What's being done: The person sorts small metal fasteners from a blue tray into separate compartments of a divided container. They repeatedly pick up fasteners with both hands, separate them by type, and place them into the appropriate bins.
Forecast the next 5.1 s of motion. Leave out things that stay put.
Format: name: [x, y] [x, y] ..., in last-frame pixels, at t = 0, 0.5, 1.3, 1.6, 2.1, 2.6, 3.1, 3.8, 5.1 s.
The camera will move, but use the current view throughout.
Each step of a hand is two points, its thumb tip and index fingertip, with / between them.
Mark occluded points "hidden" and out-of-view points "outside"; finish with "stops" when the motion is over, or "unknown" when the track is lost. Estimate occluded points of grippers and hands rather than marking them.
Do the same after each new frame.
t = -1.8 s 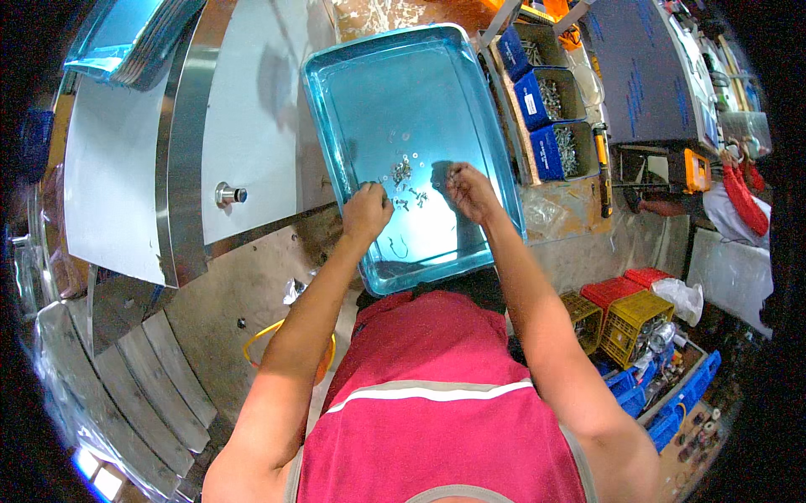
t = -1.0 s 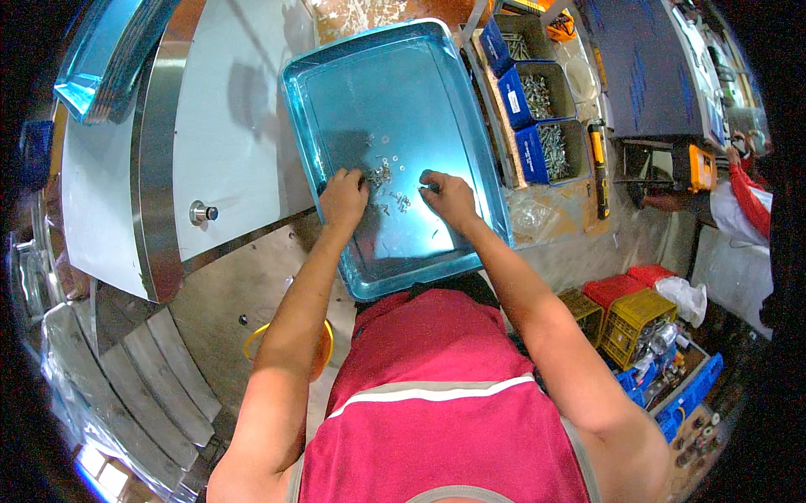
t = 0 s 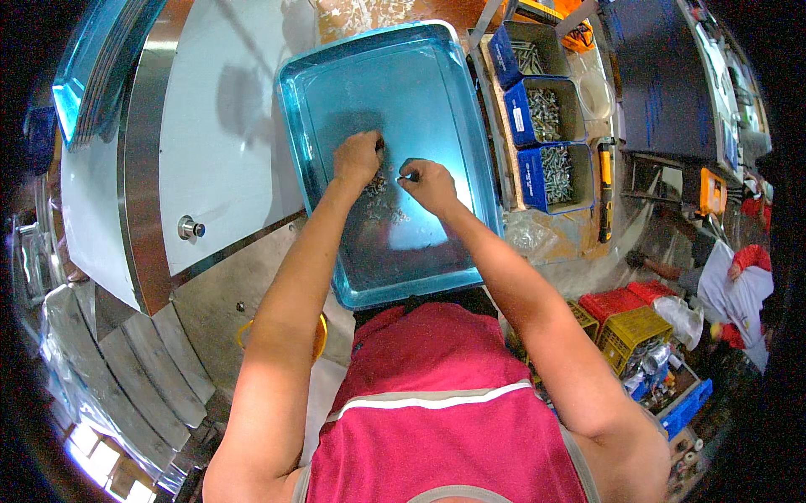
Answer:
small metal fasteners: [405, 177] [394, 171] outside outside hidden hidden hidden hidden hidden
few small screws: hidden hidden hidden hidden hidden hidden hidden [399, 151] [386, 184]
left hand: [379, 150]/[375, 141] [387, 171]/[384, 162] [416, 135]/[406, 129] outside outside [357, 187]/[348, 182] [343, 187]/[347, 186] [349, 190]/[346, 179] [349, 179]/[358, 180]
right hand: [402, 182]/[405, 176] [400, 178]/[402, 177] outside outside [590, 172]/[589, 169] [484, 205]/[493, 190] [380, 161]/[382, 151] [390, 140]/[384, 139] [388, 189]/[385, 178]

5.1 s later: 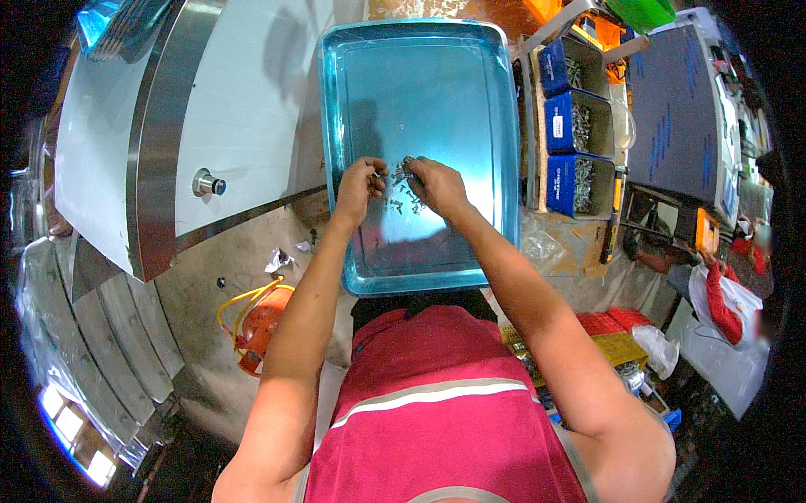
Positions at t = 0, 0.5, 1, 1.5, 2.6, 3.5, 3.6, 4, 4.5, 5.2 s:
few small screws: [411, 175] [445, 188] [469, 220] [603, 166] hidden hidden hidden hidden hidden hidden
few brass-toned bolts: hidden hidden hidden hidden hidden [437, 179] [437, 179] [441, 184] [593, 211] [620, 189]
left hand: [374, 163]/[382, 166] [401, 160]/[395, 156] [466, 242]/[468, 230] [393, 165]/[395, 160] [377, 179]/[373, 169] [380, 171]/[376, 162] [380, 169]/[375, 162] [366, 147]/[378, 151] [406, 164]/[393, 159] [594, 121]/[580, 109]
right hand: [412, 180]/[410, 168] [468, 160]/[434, 165] [470, 193]/[461, 204] [609, 164]/[605, 154] [415, 175]/[410, 165] [442, 172]/[432, 166] [443, 172]/[432, 166] [443, 174]/[432, 169] [576, 189]/[574, 187] [652, 193]/[630, 171]

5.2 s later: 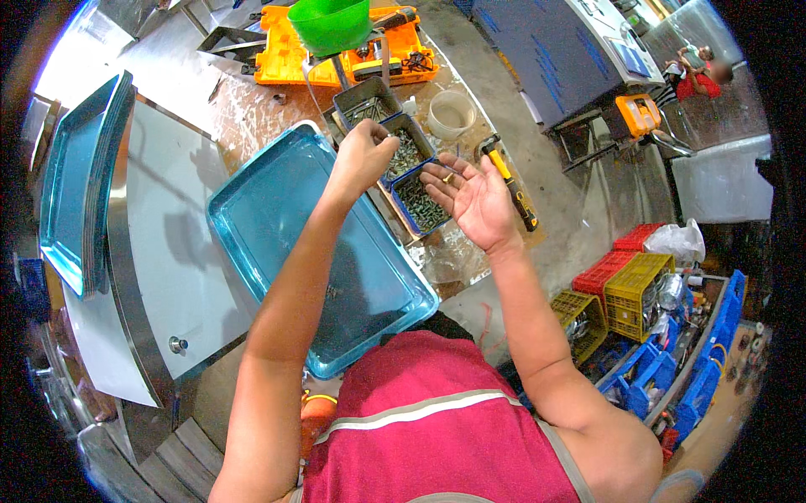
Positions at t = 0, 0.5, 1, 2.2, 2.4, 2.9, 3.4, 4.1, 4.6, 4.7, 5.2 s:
bunch of silver screws: hidden hidden hidden hidden hidden hidden hidden [338, 284] [354, 279] stops
left hand: [391, 144]/[381, 142] [401, 140]/[394, 123] [305, 266]/[302, 265] [289, 240]/[285, 238] [288, 254]/[286, 252] [317, 300]/[314, 297] [314, 307]/[310, 304] [309, 309]/[306, 306] [321, 283]/[318, 278] [323, 283]/[319, 279] [312, 276]/[302, 272]
right hand: [485, 154]/[444, 157] [433, 125]/[423, 119] [390, 269]/[389, 261] [343, 290]/[345, 286] [342, 290]/[343, 283] [337, 289]/[334, 282] [324, 294]/[320, 289] [329, 289]/[335, 285] [342, 271]/[340, 276] [346, 268]/[340, 276] [349, 267]/[341, 270]

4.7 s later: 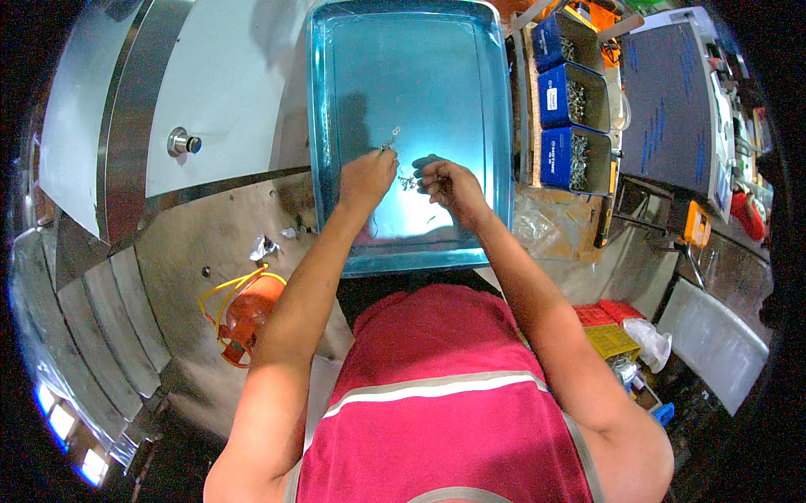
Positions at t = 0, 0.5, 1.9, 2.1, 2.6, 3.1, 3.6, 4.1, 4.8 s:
bunch of silver screws: [440, 184] [442, 183] [508, 226] [520, 232] [541, 233] [533, 217] [557, 207] hidden hidden
left hand: [397, 165]/[392, 158] [391, 151]/[379, 140] [578, 146]/[570, 150] [581, 136]/[574, 143] [508, 128]/[508, 140] [494, 195]/[485, 192] [560, 175]/[546, 173] [577, 53]/[580, 79] unknown
right hand: [438, 166]/[424, 170] [442, 167]/[429, 164] [531, 206]/[503, 205] [543, 214]/[515, 211] [572, 220]/[546, 203] [554, 208]/[531, 184] [580, 199]/[563, 175] [636, 215]/[624, 188] [596, 214]/[586, 203]

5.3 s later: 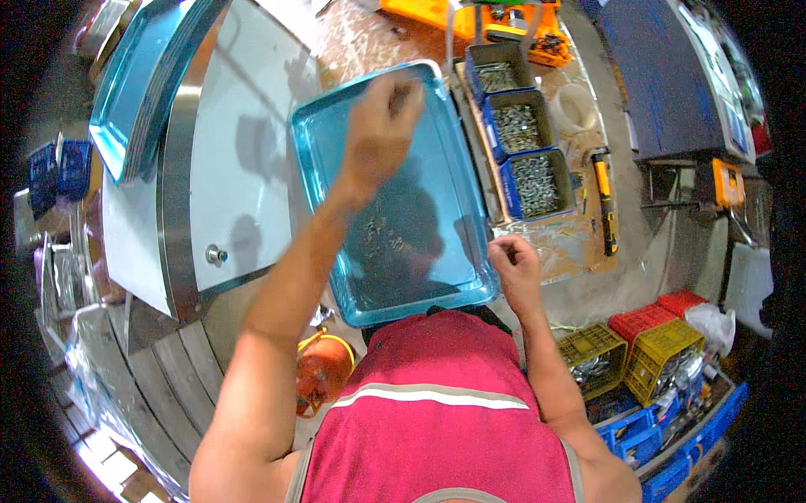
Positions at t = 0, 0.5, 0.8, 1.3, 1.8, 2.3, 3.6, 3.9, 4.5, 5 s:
bunch of short metal bolts: hidden hidden hidden [398, 252] [387, 229] [394, 236] [536, 215] [536, 183] [572, 179] [565, 106]
left hand: [413, 98]/[408, 96] [373, 255]/[367, 249] [374, 247]/[368, 245] [380, 246]/[375, 242] [364, 230]/[359, 227] [375, 226]/[370, 220] [525, 212]/[540, 184] [411, 196]/[408, 179] [364, 250]/[363, 243] [357, 247]/[357, 241]
right hand: [491, 248]/[491, 247] [404, 245]/[407, 239] [388, 250]/[391, 244] [392, 240]/[390, 244] [385, 233]/[390, 226] [394, 236]/[393, 225] [556, 200]/[528, 188] [556, 170]/[524, 154] [571, 166]/[559, 148] [568, 111]/[564, 97]

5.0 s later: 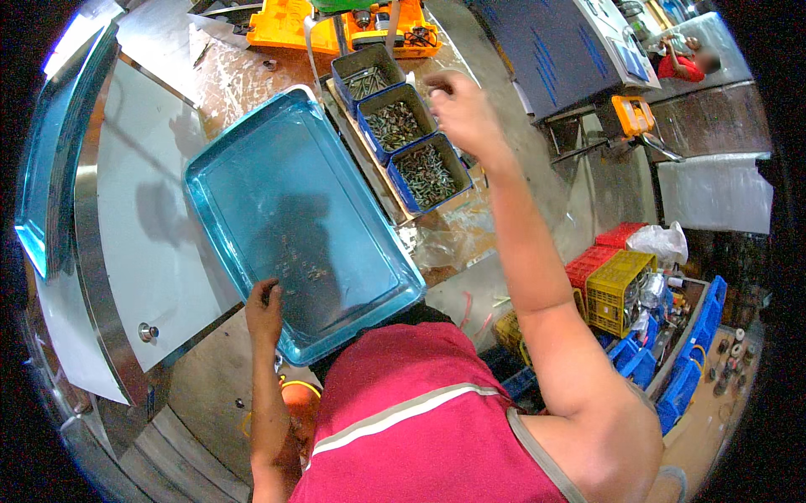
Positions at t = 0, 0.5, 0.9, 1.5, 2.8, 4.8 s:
left hand: [276, 288]/[275, 282] [278, 279]/[275, 277] [273, 283]/[268, 280] [299, 294]/[293, 289] [318, 278]/[313, 275] [301, 280]/[297, 277]
right hand: [440, 95]/[434, 82] [495, 231]/[495, 227] [374, 260]/[375, 250] [334, 271]/[335, 265] [338, 258]/[334, 264] [333, 271]/[335, 267]

